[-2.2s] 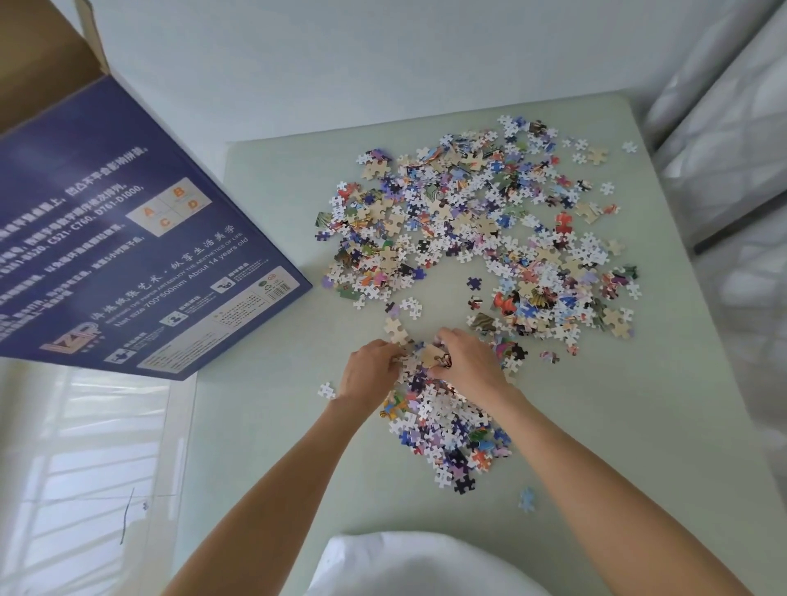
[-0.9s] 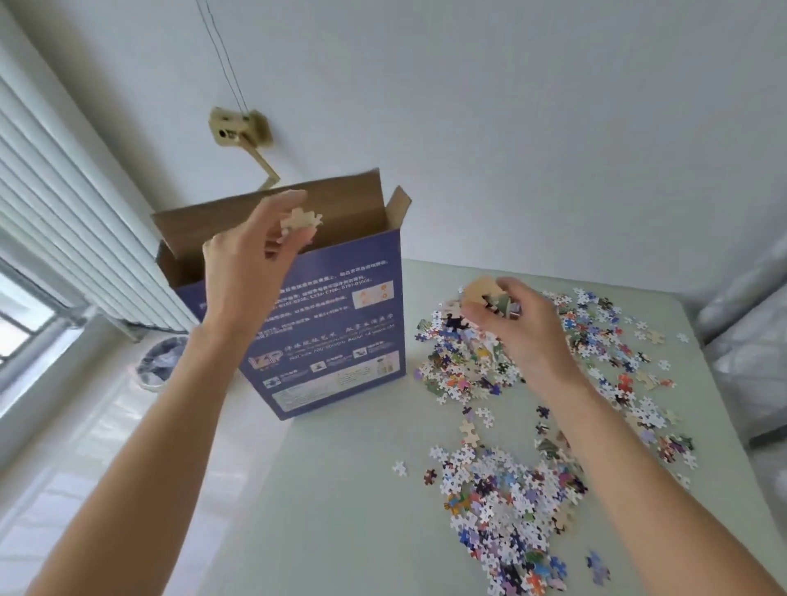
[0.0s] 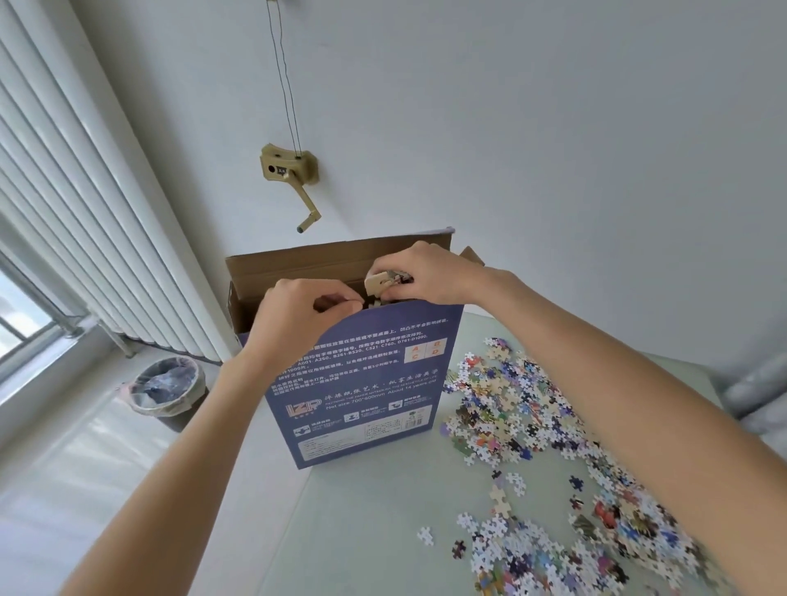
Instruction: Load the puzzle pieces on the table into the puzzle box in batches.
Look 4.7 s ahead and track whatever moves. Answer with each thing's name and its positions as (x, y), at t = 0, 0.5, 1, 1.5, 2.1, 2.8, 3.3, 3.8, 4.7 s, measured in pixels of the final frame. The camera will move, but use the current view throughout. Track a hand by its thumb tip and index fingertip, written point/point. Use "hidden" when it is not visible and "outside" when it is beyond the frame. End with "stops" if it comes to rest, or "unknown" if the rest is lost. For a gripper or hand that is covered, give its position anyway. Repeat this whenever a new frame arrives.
small handful of puzzle pieces: hidden hidden hidden hidden hidden (518, 590) (517, 587) (525, 583) (482, 450)
handful of puzzle pieces: hidden hidden hidden hidden hidden outside (543, 594) (555, 591) (596, 466)
left hand: (356, 303)/(363, 302) (353, 303)/(359, 297) (360, 313)/(364, 300) (437, 516)/(434, 473) outside/(511, 528) outside/(518, 550) outside/(515, 555) (527, 588)/(527, 560) (493, 456)/(501, 428)
right hand: (380, 296)/(368, 285) (382, 283)/(372, 284) (393, 270)/(390, 265) (541, 561)/(544, 520) (546, 595)/(554, 558) outside/(540, 542) outside/(543, 565) outside/(548, 581) (571, 477)/(563, 445)

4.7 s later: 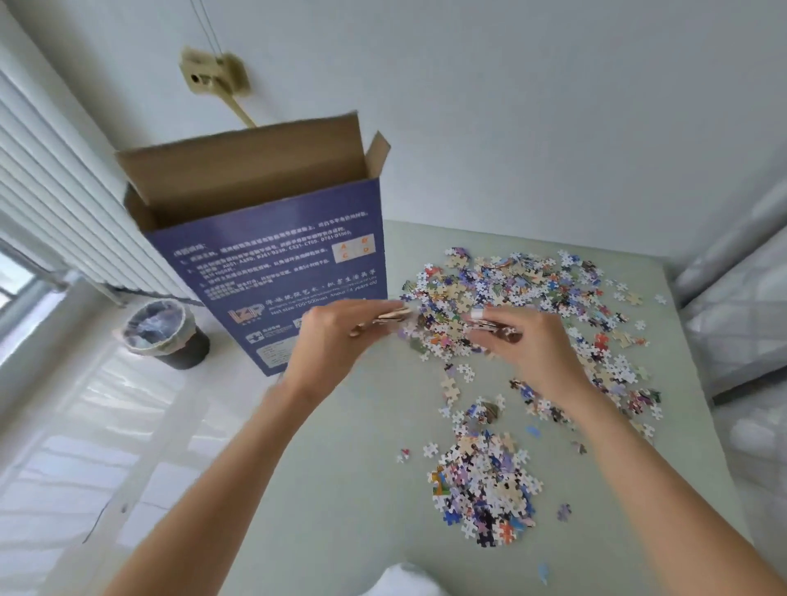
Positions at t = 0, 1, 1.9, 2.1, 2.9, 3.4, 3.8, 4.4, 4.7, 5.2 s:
small handful of puzzle pieces: (384, 320) (236, 188) hidden hidden hidden hidden hidden hidden hidden hidden
handful of puzzle pieces: (494, 328) (287, 177) hidden hidden hidden hidden hidden hidden hidden hidden
small handful of puzzle pieces: hidden hidden hidden hidden hidden hidden hidden (463, 403) (463, 400) (442, 399)
left hand: (393, 323)/(401, 299) (241, 189)/(241, 185) (246, 207)/(255, 199) (244, 201)/(253, 195) (433, 343)/(430, 314) (445, 324)/(422, 297) (484, 371)/(481, 352) (478, 429)/(457, 375) (472, 413)/(468, 381) (442, 401)/(442, 381)
right hand: (471, 339)/(469, 314) (284, 189)/(275, 182) (288, 181)/(263, 195) (303, 182)/(276, 194) (523, 365)/(511, 354) (528, 325)/(540, 308) (497, 367)/(497, 359) (476, 422)/(498, 377) (475, 411)/(487, 386) (487, 401)/(493, 375)

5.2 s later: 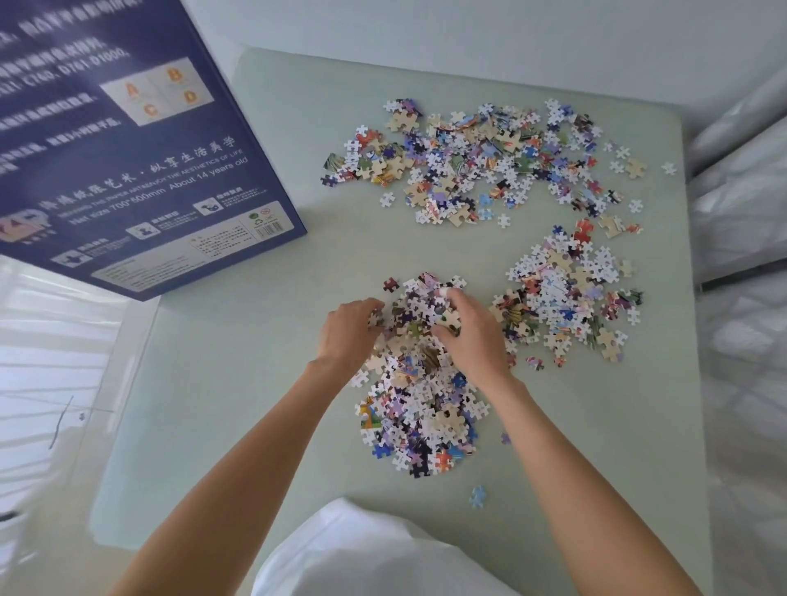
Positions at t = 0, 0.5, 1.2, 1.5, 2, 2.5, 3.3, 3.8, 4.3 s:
small handful of puzzle pieces: (378, 320) (349, 321) outside outside outside hidden hidden hidden hidden
handful of puzzle pieces: (445, 317) (451, 306) outside outside outside hidden hidden hidden hidden
small handful of puzzle pieces: hidden hidden hidden hidden hidden hidden hidden (384, 392) (385, 375)
handful of puzzle pieces: hidden hidden hidden hidden hidden hidden hidden (425, 387) (413, 371)
left hand: (377, 323)/(379, 297) (363, 328)/(368, 314) outside outside outside outside (359, 386)/(341, 320) (396, 433)/(384, 349) (403, 408)/(386, 357)
right hand: (433, 322)/(443, 288) (439, 314)/(445, 283) outside unknown

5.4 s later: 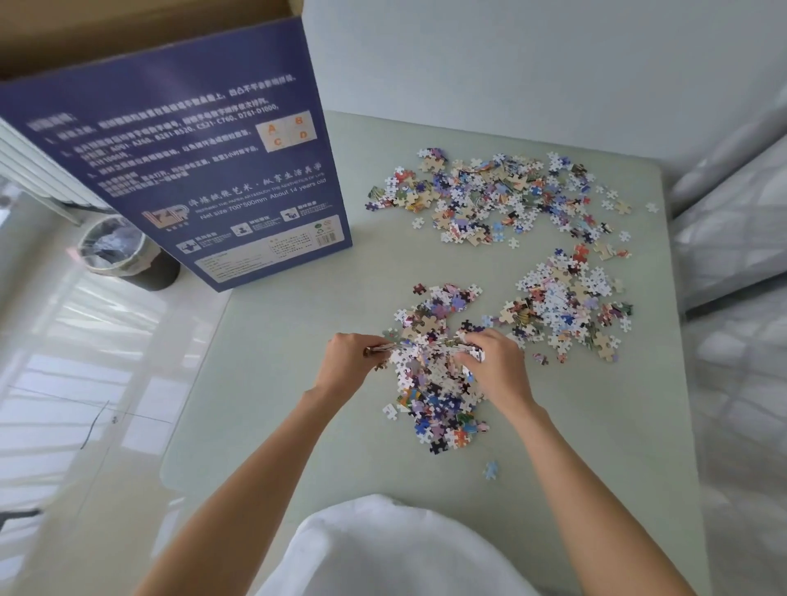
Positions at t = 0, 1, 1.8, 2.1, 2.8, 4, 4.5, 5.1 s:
small handful of puzzle pieces: (381, 348) (122, 36) hidden hidden hidden hidden hidden hidden
handful of puzzle pieces: (460, 348) outside (145, 32) hidden hidden hidden hidden hidden
handful of puzzle pieces: hidden hidden hidden hidden hidden (462, 368) (440, 364) (459, 363)
left hand: (385, 351)/(388, 344) (125, 37)/(118, 33) (110, 61)/(104, 47) (105, 64)/(110, 51) (102, 64)/(109, 54) (423, 374)/(412, 307) (427, 374)/(432, 332) (427, 369)/(428, 333)
right hand: (457, 350)/(464, 331) outside (143, 40)/(124, 29) (147, 42)/(125, 47) (151, 2)/(109, 12) (447, 390)/(484, 341) (429, 380)/(448, 342) (455, 369)/(466, 350)

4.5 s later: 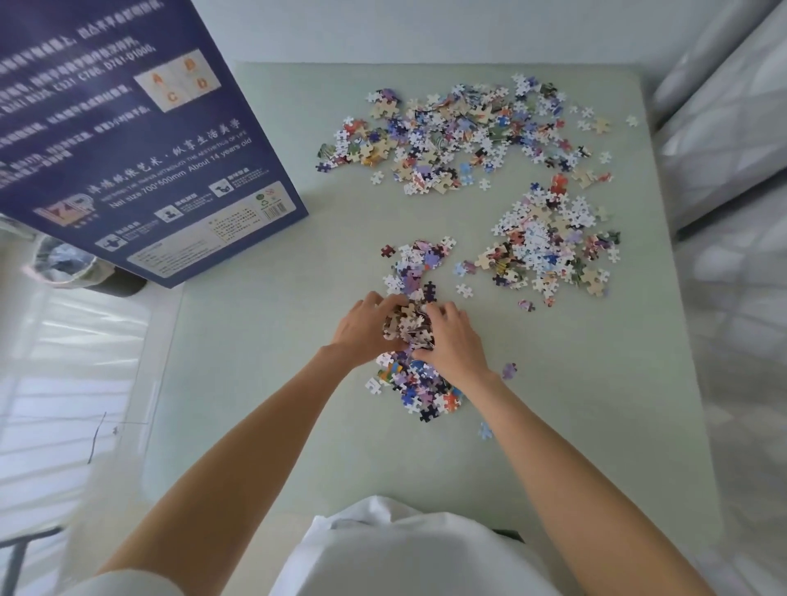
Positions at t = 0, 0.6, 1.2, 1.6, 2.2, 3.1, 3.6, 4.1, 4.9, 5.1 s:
small handful of puzzle pieces: (396, 324) (396, 320) (383, 311) (353, 314) outside hidden hidden hidden hidden hidden
handful of puzzle pieces: (419, 328) (440, 324) (447, 324) (438, 320) outside outside hidden hidden hidden hidden
left hand: (407, 341)/(406, 296) (406, 336)/(403, 297) (389, 324)/(394, 302) (360, 319)/(370, 305) outside outside outside outside (401, 382)/(383, 307) (398, 370)/(380, 308)
right hand: (410, 347)/(425, 304) (436, 332)/(446, 309) (436, 329)/(445, 306) (432, 324)/(437, 297) outside outside outside (171, 44)/(165, 31) (388, 359)/(423, 308) (391, 349)/(417, 315)

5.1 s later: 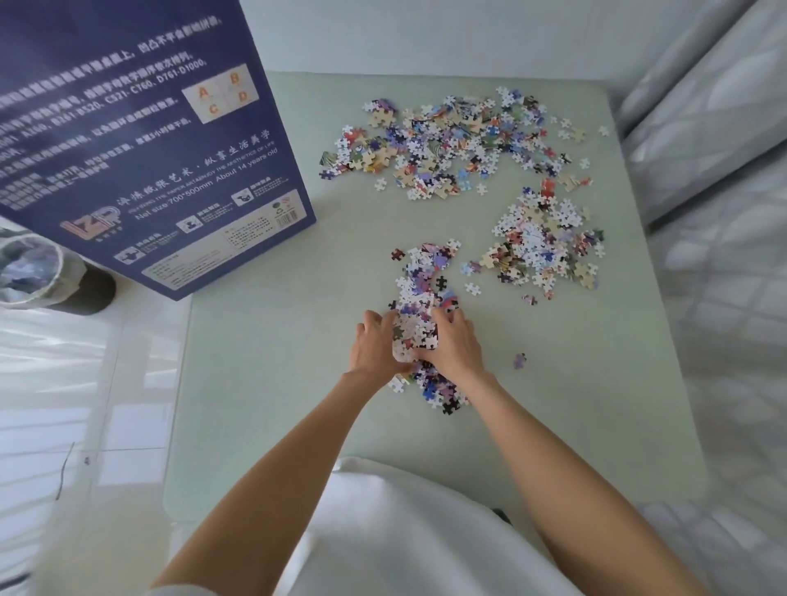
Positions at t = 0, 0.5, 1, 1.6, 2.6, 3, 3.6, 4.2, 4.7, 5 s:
small handful of puzzle pieces: (402, 343) (406, 337) (420, 344) (405, 335) outside outside hidden hidden hidden hidden
handful of puzzle pieces: (425, 335) (443, 327) (458, 330) (457, 338) (326, 83) outside outside hidden hidden hidden
left hand: (419, 367)/(395, 310) (412, 361)/(403, 313) (440, 367)/(409, 322) (408, 336)/(408, 320) outside outside outside outside (299, 207)/(312, 194) (413, 353)/(400, 273)
right hand: (411, 348)/(431, 314) (436, 333)/(445, 313) (452, 333)/(463, 318) (449, 341)/(459, 325) (309, 89)/(318, 69) outside outside outside (394, 245)/(391, 231) (428, 356)/(452, 289)

